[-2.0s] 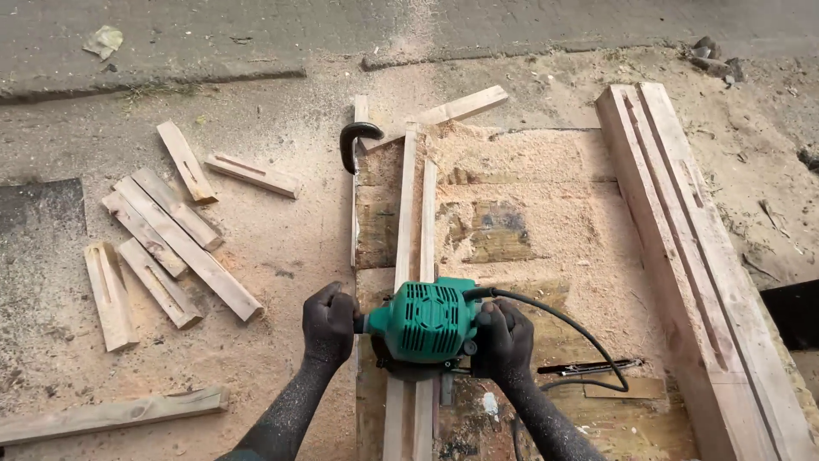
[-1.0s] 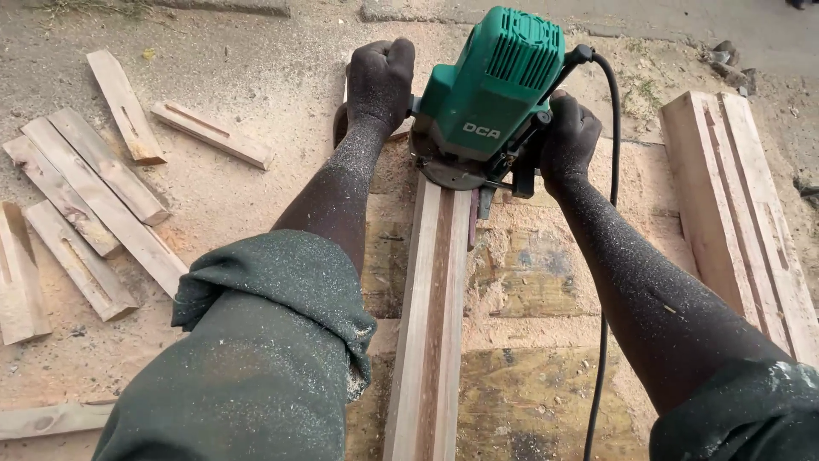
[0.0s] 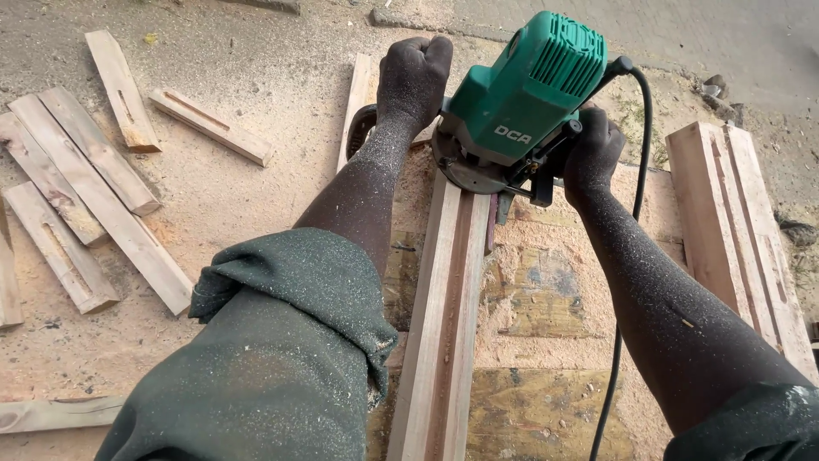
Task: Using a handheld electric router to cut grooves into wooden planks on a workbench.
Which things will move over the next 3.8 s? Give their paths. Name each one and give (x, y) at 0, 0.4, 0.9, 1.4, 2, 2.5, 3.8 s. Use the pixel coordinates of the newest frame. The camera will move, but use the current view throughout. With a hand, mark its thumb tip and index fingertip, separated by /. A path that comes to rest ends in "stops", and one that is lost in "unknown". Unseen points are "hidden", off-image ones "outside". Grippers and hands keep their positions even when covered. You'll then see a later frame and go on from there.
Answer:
green electric router: (525, 102) (512, 126) (448, 327) outside outside (439, 423) outside
long grooved wooden plank: (445, 314) (445, 314) (445, 314) (445, 314) (445, 314) (445, 314) (420, 440)
left hand: (440, 38)/(427, 75) (433, 56)/(419, 94) (376, 333)/(381, 363) outside outside outside outside
right hand: (588, 112)/(576, 132) (587, 131)/(584, 159) (602, 385)/(591, 423) outside outside outside unknown

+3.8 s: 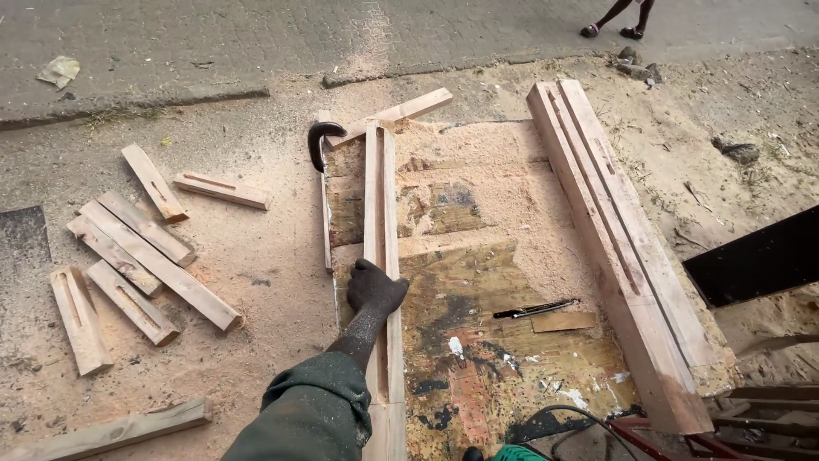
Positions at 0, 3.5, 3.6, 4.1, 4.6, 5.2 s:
green electric router: (518, 455) (518, 455) (518, 455) (518, 455) outside (406, 383)
long grooved wooden plank: (383, 288) (196, 238) stops
long grooved wooden plank: (608, 250) (608, 250) (584, 256) (495, 280) (366, 315) (366, 315)

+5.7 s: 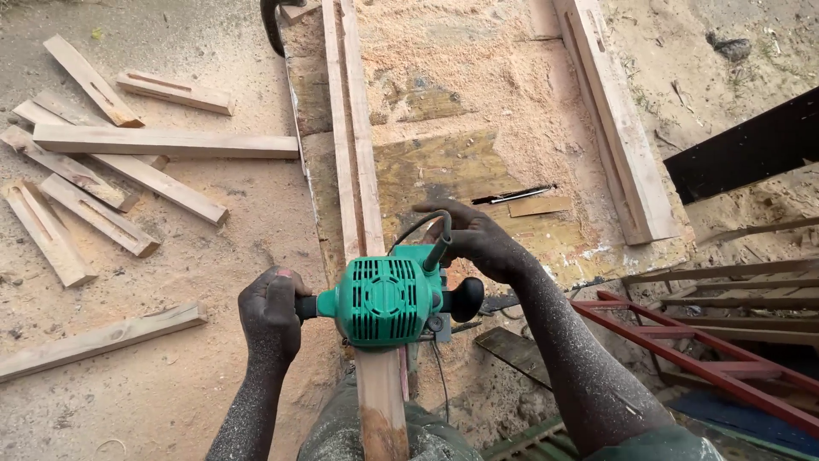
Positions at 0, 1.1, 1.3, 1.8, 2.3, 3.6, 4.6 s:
green electric router: (384, 301) (357, 289) (370, 290) (391, 302) (384, 294) (372, 221) (366, 169)
left hand: (289, 266)/(304, 284) (256, 268)/(274, 285) (264, 274)/(284, 289) (285, 283)/(302, 297) (287, 267)/(299, 289) (286, 200)/(299, 216) (282, 142)/(294, 164)
right hand: (432, 239)/(416, 205) (511, 157)/(517, 146) (491, 225)/(490, 219) (450, 288)/(447, 292) (433, 286)/(429, 297) (426, 193)/(429, 214) (420, 150)/(419, 168)

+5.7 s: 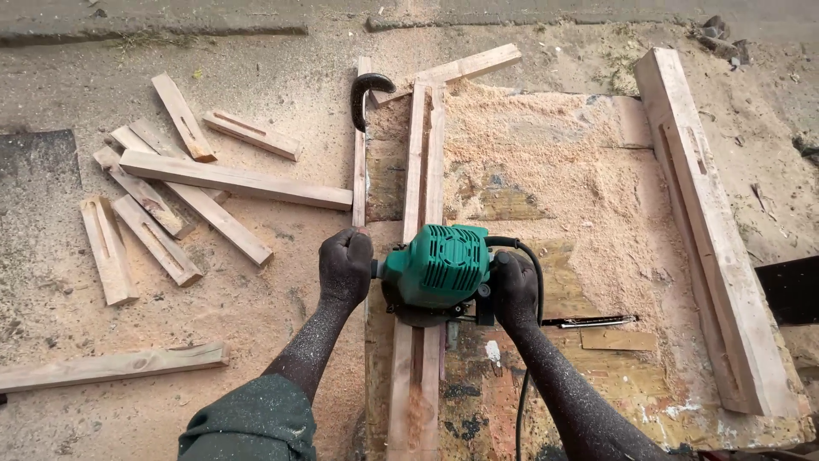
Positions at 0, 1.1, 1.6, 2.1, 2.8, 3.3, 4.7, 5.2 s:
green electric router: (438, 271) (448, 190) (446, 156) (440, 188) (438, 223) (445, 113) (434, 242) (438, 227)
left hand: (362, 234)/(369, 255) (370, 157)/(377, 177) (376, 124)/(381, 142) (370, 149)/(376, 170) (363, 183)/(372, 205) (381, 82)/(387, 101) (357, 202)/(365, 229) (361, 185)/(366, 212)
right hand: (502, 252)/(493, 272) (514, 184)/(511, 197) (496, 148)/(490, 162) (498, 179)/(492, 191) (502, 208)/(496, 229) (495, 104)/(489, 120) (506, 230)/(495, 248) (506, 212)/(502, 235)

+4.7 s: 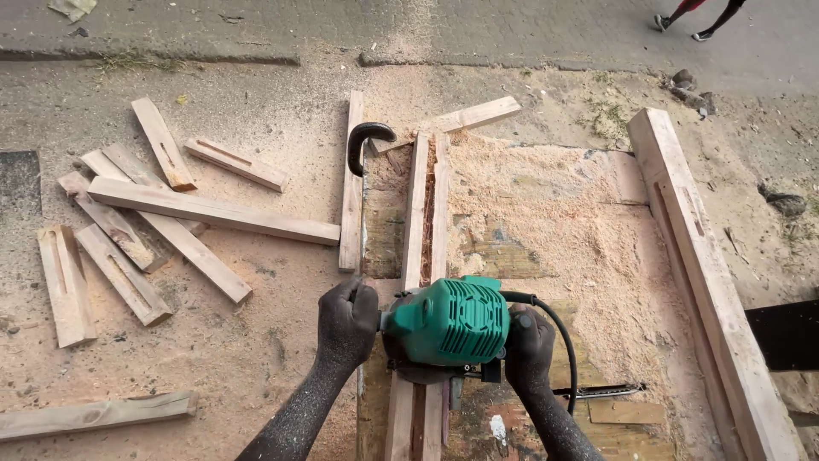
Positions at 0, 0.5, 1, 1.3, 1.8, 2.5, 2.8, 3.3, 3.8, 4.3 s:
green electric router: (448, 327) (453, 311) (457, 189) (457, 151) (457, 132) (459, 123) (460, 109) (463, 106) (461, 102) (461, 98)
left hand: (363, 283)/(371, 313) (368, 264)/(373, 293) (386, 156)/(393, 172) (393, 116)/(397, 134) (391, 100)/(391, 124) (393, 92)/(390, 112) (395, 78)/(394, 100) (395, 72)/(394, 93) stops
right hand: (525, 309)/(512, 330) (526, 291)/(521, 318) (511, 183)/(502, 197) (506, 147)/(499, 161) (501, 134)/(495, 144) (502, 127)/(497, 135) (501, 114)/(494, 121) (503, 109)/(496, 113) (505, 107)/(499, 114) (500, 103)/(494, 106)

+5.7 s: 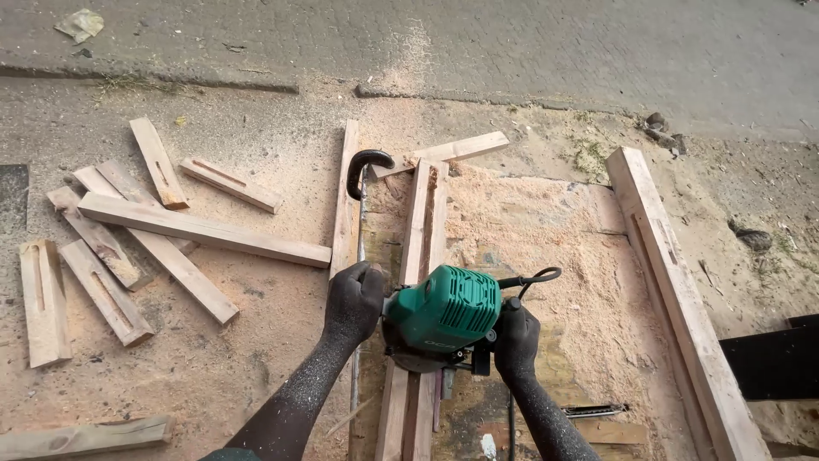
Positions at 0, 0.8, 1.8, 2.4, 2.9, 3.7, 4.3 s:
green electric router: (443, 316) outside (444, 453) (463, 211) (463, 157) (463, 137) (465, 129)
left hand: (374, 269)/(375, 293) outside (356, 401)/(354, 427) (401, 172)/(402, 190) (407, 123)/(402, 144) (409, 107)/(404, 126) (408, 98)/(404, 117)
right hand: (512, 309)/(503, 325) outside (524, 430)/(511, 459) (512, 208)/(504, 221) (505, 159)/(499, 169) (502, 144)/(498, 149) (501, 136)/(494, 143)

